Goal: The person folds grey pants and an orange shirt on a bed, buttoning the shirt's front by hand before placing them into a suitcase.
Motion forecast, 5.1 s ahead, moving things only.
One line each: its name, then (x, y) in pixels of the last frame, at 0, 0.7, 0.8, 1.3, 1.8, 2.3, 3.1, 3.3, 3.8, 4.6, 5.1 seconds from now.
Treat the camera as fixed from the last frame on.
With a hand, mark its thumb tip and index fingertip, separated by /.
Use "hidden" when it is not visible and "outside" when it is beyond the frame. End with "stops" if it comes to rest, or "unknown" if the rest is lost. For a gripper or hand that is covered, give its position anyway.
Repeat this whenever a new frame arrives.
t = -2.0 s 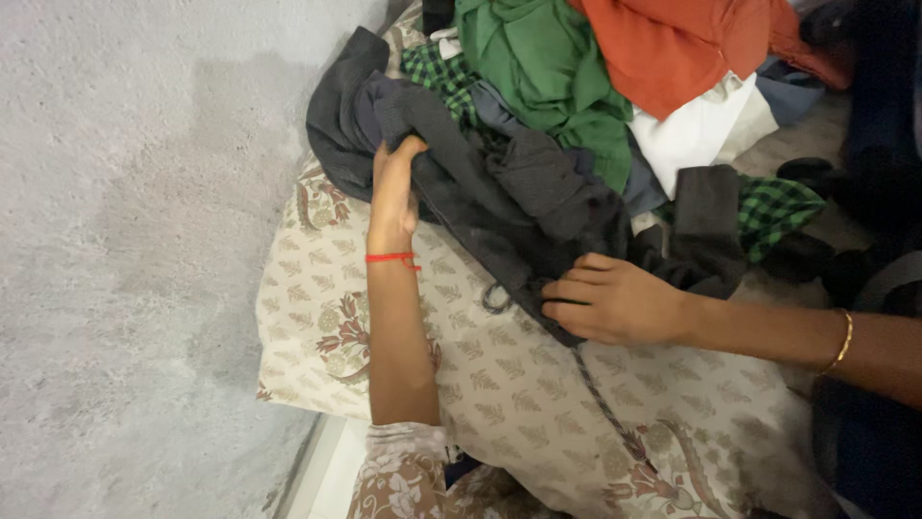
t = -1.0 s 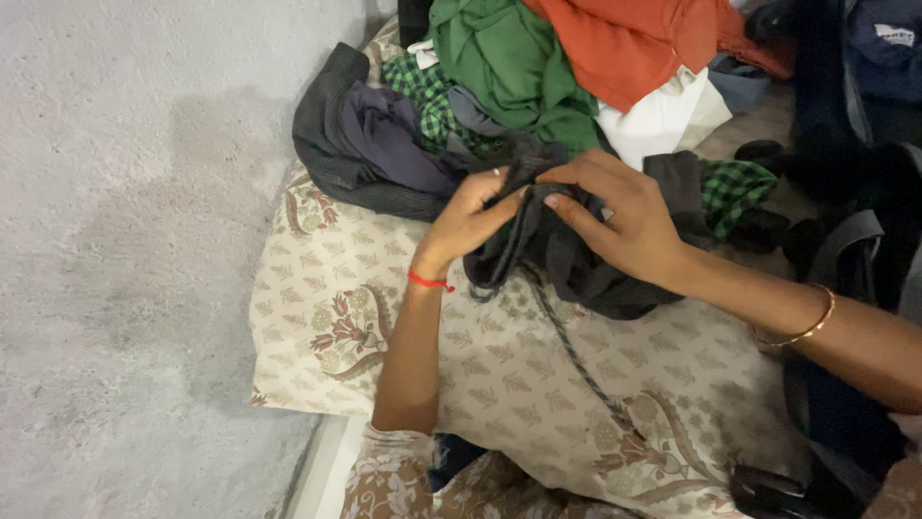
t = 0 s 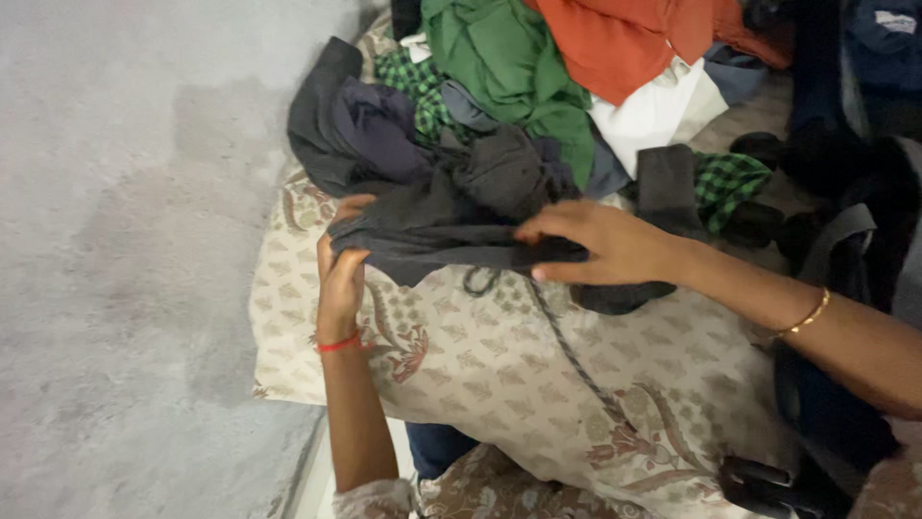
dark grey pants: (483, 223) (465, 294) (465, 298) (459, 300) (464, 291) (499, 269) (483, 287) (482, 288) (479, 297) (457, 278) (455, 295)
left hand: (367, 246)/(374, 220) (290, 356)/(304, 329) (292, 366)/(308, 337) (267, 378)/(276, 356) (248, 370)/(253, 366) (254, 367)/(252, 370) (255, 398)/(260, 363) (261, 404)/(267, 368) (265, 377)/(263, 353) (220, 305)/(206, 301) (234, 310)/(224, 306)
right hand: (536, 279)/(518, 237) (548, 212)/(544, 161) (514, 234)/(501, 160) (735, 143)/(735, 110) (591, 244)/(580, 227) (722, 187)/(691, 167) (565, 311)/(572, 300) (567, 286)/(571, 270) (575, 244)/(558, 214) (656, 231)/(659, 213) (595, 292)/(586, 286)

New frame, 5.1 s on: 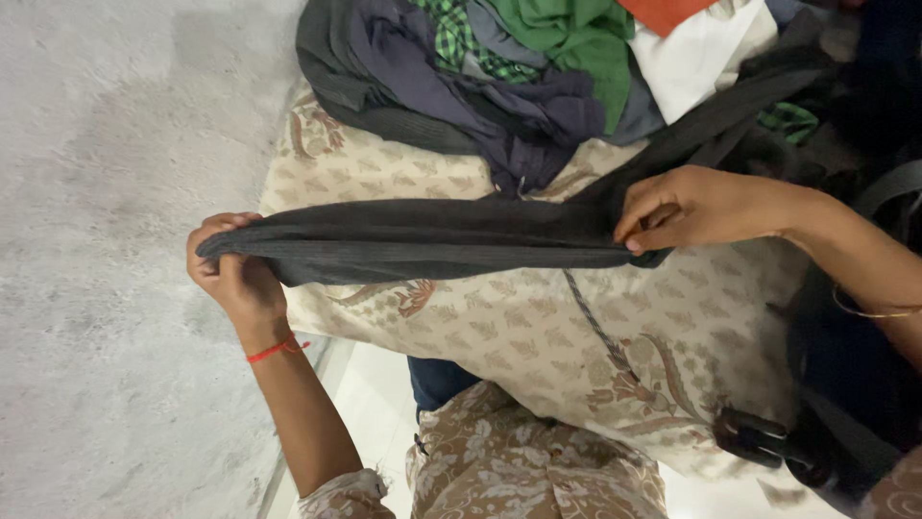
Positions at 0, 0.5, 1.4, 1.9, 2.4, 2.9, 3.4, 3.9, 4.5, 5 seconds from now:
dark grey pants: (475, 238) (483, 226) (521, 179) (490, 183) (487, 233) (485, 234) (491, 250) (526, 217) (490, 214) (496, 209)
left hand: (243, 235)/(232, 230) (237, 230)/(231, 218) (234, 164)/(223, 135) (262, 246)/(266, 216) (263, 296)/(272, 269) (315, 243)/(338, 229) (407, 218)/(402, 182) (511, 221)/(517, 188) (593, 249)/(607, 203) (599, 252)/(610, 204)
right hand: (626, 247)/(615, 240) (646, 175)/(634, 177) (803, 48)/(795, 48) (646, 243)/(632, 227) (610, 308)/(599, 301) (531, 279)/(514, 269) (493, 199)/(467, 166) (675, 134)/(660, 126) (703, 129)/(736, 147) (692, 153)/(719, 150)

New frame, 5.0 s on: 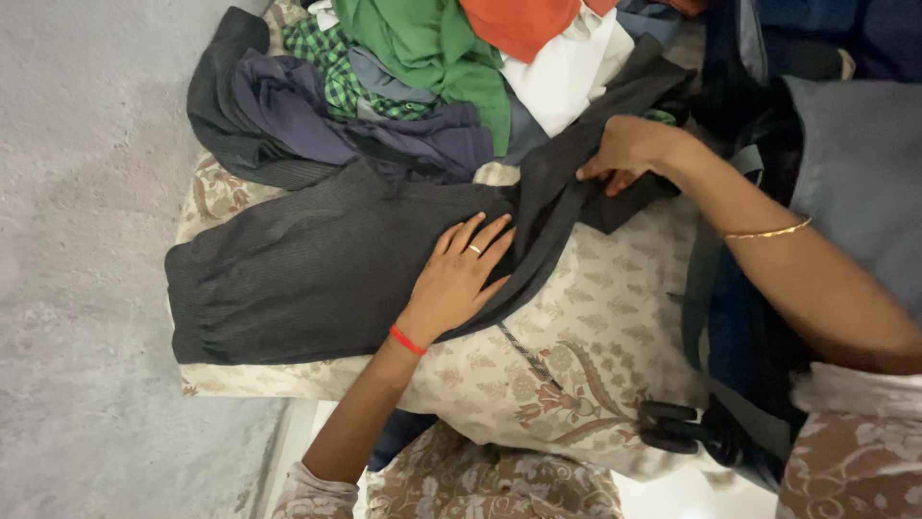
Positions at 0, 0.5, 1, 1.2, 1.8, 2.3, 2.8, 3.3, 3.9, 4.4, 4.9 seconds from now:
dark grey pants: (411, 252) (409, 263) (364, 268) (372, 273) (370, 273) (370, 269) (362, 264) (362, 274) (378, 265) (385, 259) (364, 254)
left hand: (508, 279)/(509, 232) (510, 285)/(506, 236) (528, 303)/(505, 242) (524, 303)/(510, 254) (400, 294)/(398, 302) (315, 235)/(305, 258) (261, 325)/(258, 320) (284, 314)/(271, 278) (232, 275)/(213, 271) (209, 272)/(191, 261) (443, 244)/(434, 215)
right hand: (581, 173)/(606, 166) (597, 107)/(599, 97) (494, 262)/(441, 200) (509, 253)/(469, 234) (506, 300)/(493, 272) (510, 297)/(504, 285) (510, 298)/(500, 287) (506, 275)/(491, 263) (489, 219)/(470, 199) (494, 181)/(481, 175) (596, 174)/(565, 164)

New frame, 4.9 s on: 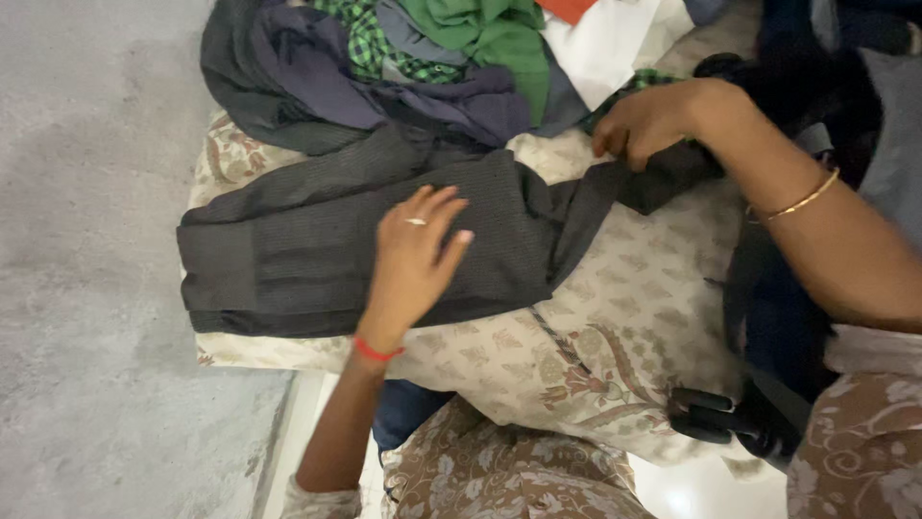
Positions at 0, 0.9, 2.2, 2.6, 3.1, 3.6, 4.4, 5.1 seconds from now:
dark grey pants: (382, 238) (390, 240) (413, 245) (404, 244) (404, 246) (401, 254) (397, 261) (391, 256)
left hand: (466, 235)/(457, 203) (539, 279)/(550, 247) (586, 281)/(618, 242) (555, 245)/(563, 206) (577, 264)/(578, 227) (572, 277)/(555, 279) (380, 284)/(361, 261) (324, 216)/(296, 208)
right hand: (633, 167)/(599, 155) (766, 13)/(782, 6) (652, 110)/(683, 91) (695, 26)/(680, 32) outside (544, 144)/(534, 141) (531, 278)/(526, 274) (539, 214)/(521, 191)

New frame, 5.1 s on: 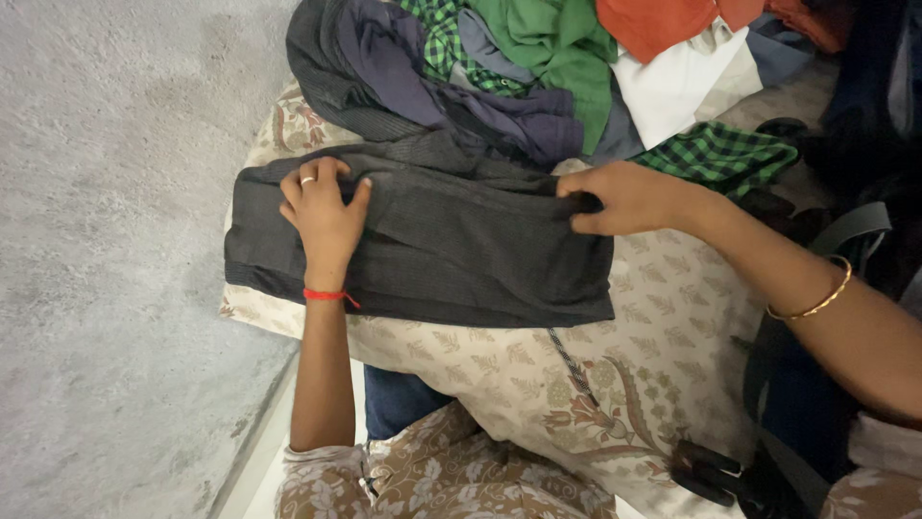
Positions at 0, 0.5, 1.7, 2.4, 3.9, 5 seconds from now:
dark grey pants: (425, 238) (429, 242) (412, 237) (406, 241) stops
left hand: (368, 186)/(344, 172) (272, 185)/(257, 179) (230, 206)/(226, 188) (228, 207)/(212, 188) (599, 287)/(565, 271) (556, 270)/(533, 210)
right hand: (578, 227)/(563, 202) (562, 214)/(553, 186) (551, 183)/(549, 169) (550, 191)/(561, 172) (555, 176)/(557, 177) (573, 220)/(555, 176)

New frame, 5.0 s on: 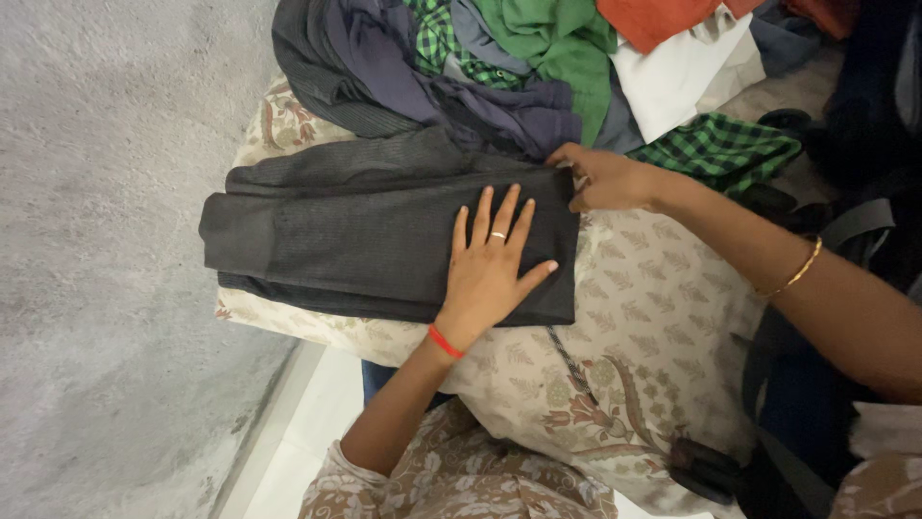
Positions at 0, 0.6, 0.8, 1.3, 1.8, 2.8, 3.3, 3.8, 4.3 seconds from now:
dark grey pants: (396, 234) (398, 231) (395, 229) (396, 231) (401, 234) (500, 218) (457, 227) (444, 237) (444, 237)
left hand: (554, 263)/(529, 201) (557, 268)/(531, 204) (553, 262)/(529, 203) (548, 248)/(527, 195) (579, 268)/(603, 217) (702, 275)/(735, 206) (579, 294)/(587, 234) (464, 297)/(452, 243) (461, 304)/(444, 250)
right hand: (571, 210)/(551, 164) (549, 184)/(556, 170) (541, 176)/(549, 173) (546, 170)/(547, 168) (551, 159)/(551, 160) (659, 89)/(641, 93) (582, 138)/(560, 132) (536, 250)/(487, 167) (521, 255)/(466, 193)

